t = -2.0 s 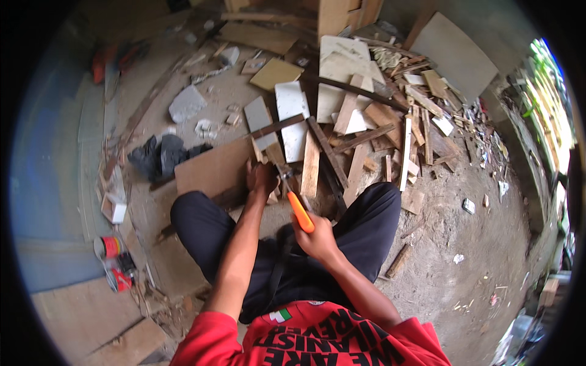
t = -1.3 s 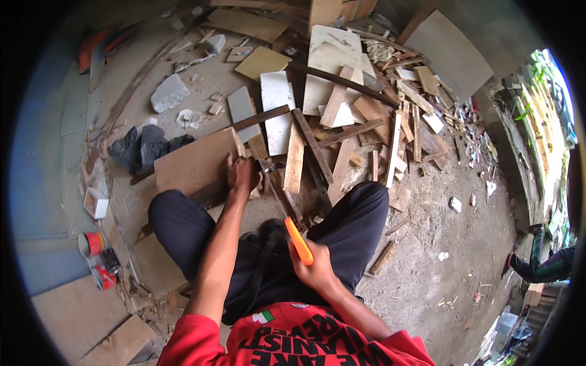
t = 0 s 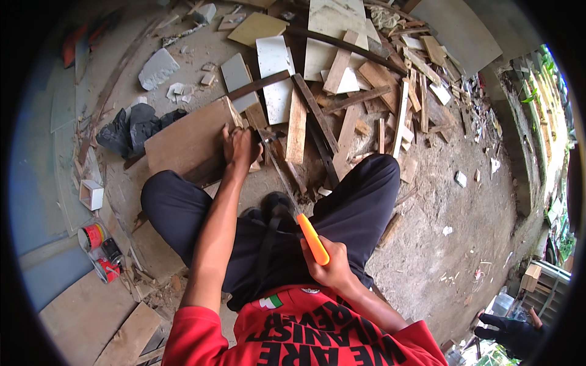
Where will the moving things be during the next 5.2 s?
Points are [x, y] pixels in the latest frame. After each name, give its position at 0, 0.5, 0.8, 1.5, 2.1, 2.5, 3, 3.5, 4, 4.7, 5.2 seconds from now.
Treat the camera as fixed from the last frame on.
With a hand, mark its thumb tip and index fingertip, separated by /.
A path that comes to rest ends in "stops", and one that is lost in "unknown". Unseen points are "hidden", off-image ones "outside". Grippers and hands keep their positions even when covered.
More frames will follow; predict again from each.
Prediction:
hand saw with orange handle: [300, 218] [274, 173] [280, 167] [270, 141] [269, 146] [303, 219] [280, 180] [258, 122] [255, 125] [252, 124] [267, 147]
right hand: [304, 244]/[307, 247] [280, 203]/[285, 204] [286, 200]/[290, 198] [275, 167]/[283, 174] [277, 175]/[283, 177] [305, 246]/[306, 244] [285, 208]/[291, 211] [263, 152]/[268, 154] [260, 153]/[266, 151] [256, 150]/[263, 150] [273, 170]/[281, 175]

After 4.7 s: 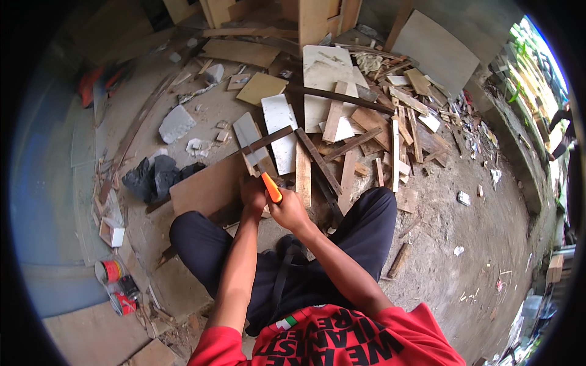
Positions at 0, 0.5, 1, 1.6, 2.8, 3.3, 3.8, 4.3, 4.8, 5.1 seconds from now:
hand saw with orange handle: [265, 176] [279, 194] [309, 211] [306, 210] [304, 209] [309, 212] [297, 223] [310, 250] [297, 238] [288, 238]
dark wooden strip with pointed end: [227, 212] [228, 217] [226, 212] [224, 211] [224, 209] [235, 209] [233, 211] [234, 215] [202, 214] [204, 213]
left hand: [268, 189]/[264, 186] [272, 190]/[268, 189] [283, 185]/[272, 175] [265, 175]/[262, 173] [276, 190]/[265, 183] [281, 189]/[270, 181] [275, 191]/[269, 191] [280, 195]/[271, 191] [257, 191]/[243, 182] [240, 168]/[228, 169]
right hand: [269, 197]/[275, 198] [285, 213]/[292, 217] [310, 230]/[313, 231] [305, 231]/[308, 227] [302, 234]/[305, 234] [309, 235]/[316, 242] [297, 246]/[305, 254] [311, 276]/[320, 283] [299, 262]/[308, 271] [285, 270]/[293, 274]

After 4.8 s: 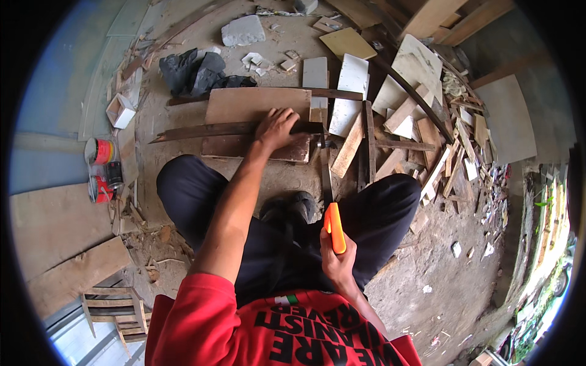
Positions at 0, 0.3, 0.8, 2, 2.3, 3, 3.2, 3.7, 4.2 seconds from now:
hand saw with orange handle: [333, 206] [330, 204] [321, 212] [350, 135] [345, 133] [334, 136] [341, 146] [351, 154] [344, 153]
dark wooden strip with pointed end: [236, 129] [238, 129] [248, 128] [238, 137] [241, 135] stops
left hand: [306, 135]/[297, 119] [302, 104]/[287, 98] [301, 107]/[276, 93] [304, 115]/[279, 104] [302, 116]/[278, 103] [299, 116]/[275, 102] unknown
right hand: [323, 231]/[326, 243] [313, 235]/[315, 241] [299, 238]/[314, 231] [349, 139]/[359, 152] [344, 142]/[351, 153] [331, 145]/[334, 154] [332, 156]/[344, 157] [346, 160]/[349, 164] [339, 162]/[347, 161]

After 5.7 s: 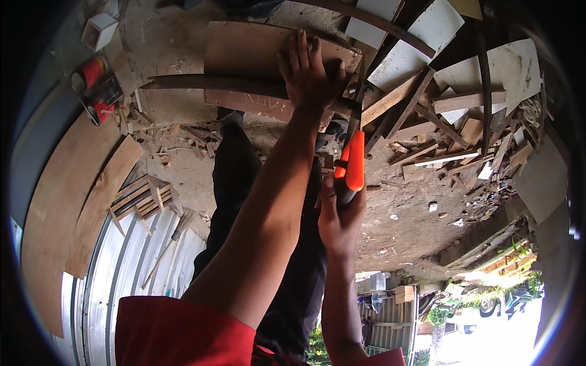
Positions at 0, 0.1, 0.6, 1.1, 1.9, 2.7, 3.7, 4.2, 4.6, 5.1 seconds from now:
hand saw with orange handle: [357, 135] [360, 144] [361, 139] [341, 142] [360, 152] [338, 227] [330, 222] [326, 222] [336, 189] [336, 203]
right hand: [329, 174]/[333, 170] [335, 180]/[337, 180] [339, 171]/[341, 169] [318, 176]/[315, 187] [331, 197]/[327, 205] [320, 255]/[330, 234] [309, 250]/[307, 252] [305, 247]/[305, 248] [310, 223]/[308, 230] [314, 235]/[311, 240]

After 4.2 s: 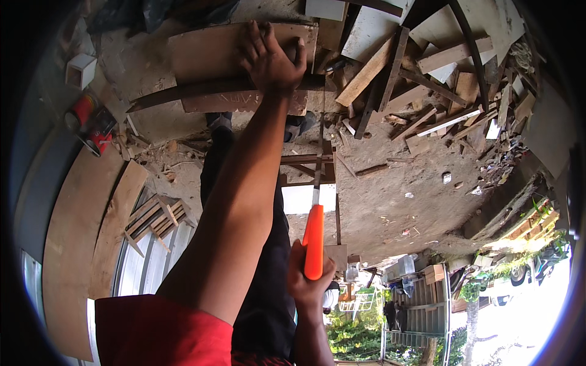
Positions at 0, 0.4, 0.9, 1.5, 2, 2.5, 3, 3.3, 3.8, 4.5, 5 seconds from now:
hand saw with orange handle: [317, 207] [320, 169] [323, 185] [317, 199] [326, 219] [335, 203] [312, 228] [318, 109] [316, 104] [303, 185] [298, 123]
left hand: [304, 43]/[269, 23] [304, 42]/[268, 22] [304, 40]/[269, 20] [304, 48]/[269, 24] [306, 46]/[271, 25] [305, 44]/[268, 25] [302, 45]/[267, 26] [301, 39]/[268, 19] [296, 36]/[265, 18] [289, 37]/[259, 19] [293, 74]/[286, 45]
right hand: [297, 236]/[298, 237] [298, 210]/[299, 218] [304, 221]/[303, 228] [296, 228]/[296, 230] [308, 249]/[308, 243] [313, 247]/[311, 248] [289, 261]/[292, 253] [294, 163]/[301, 161] [283, 163]/[295, 159] [275, 243]/[288, 225] [282, 158]/[292, 149]

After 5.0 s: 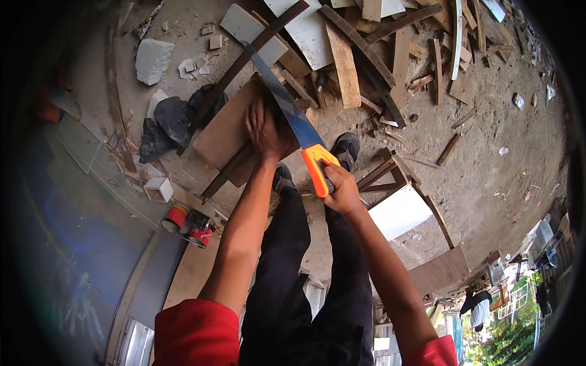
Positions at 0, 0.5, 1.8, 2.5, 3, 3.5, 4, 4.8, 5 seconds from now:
hand saw with orange handle: [312, 148] [345, 159] hidden hidden hidden hidden hidden hidden hidden
dark wooden strip with pointed end: [239, 160] [230, 191] hidden hidden hidden hidden hidden hidden hidden
left hand: [286, 115]/[262, 100] [302, 136]/[290, 116] unknown
right hand: [319, 185]/[323, 173] [346, 217]/[347, 198] unknown

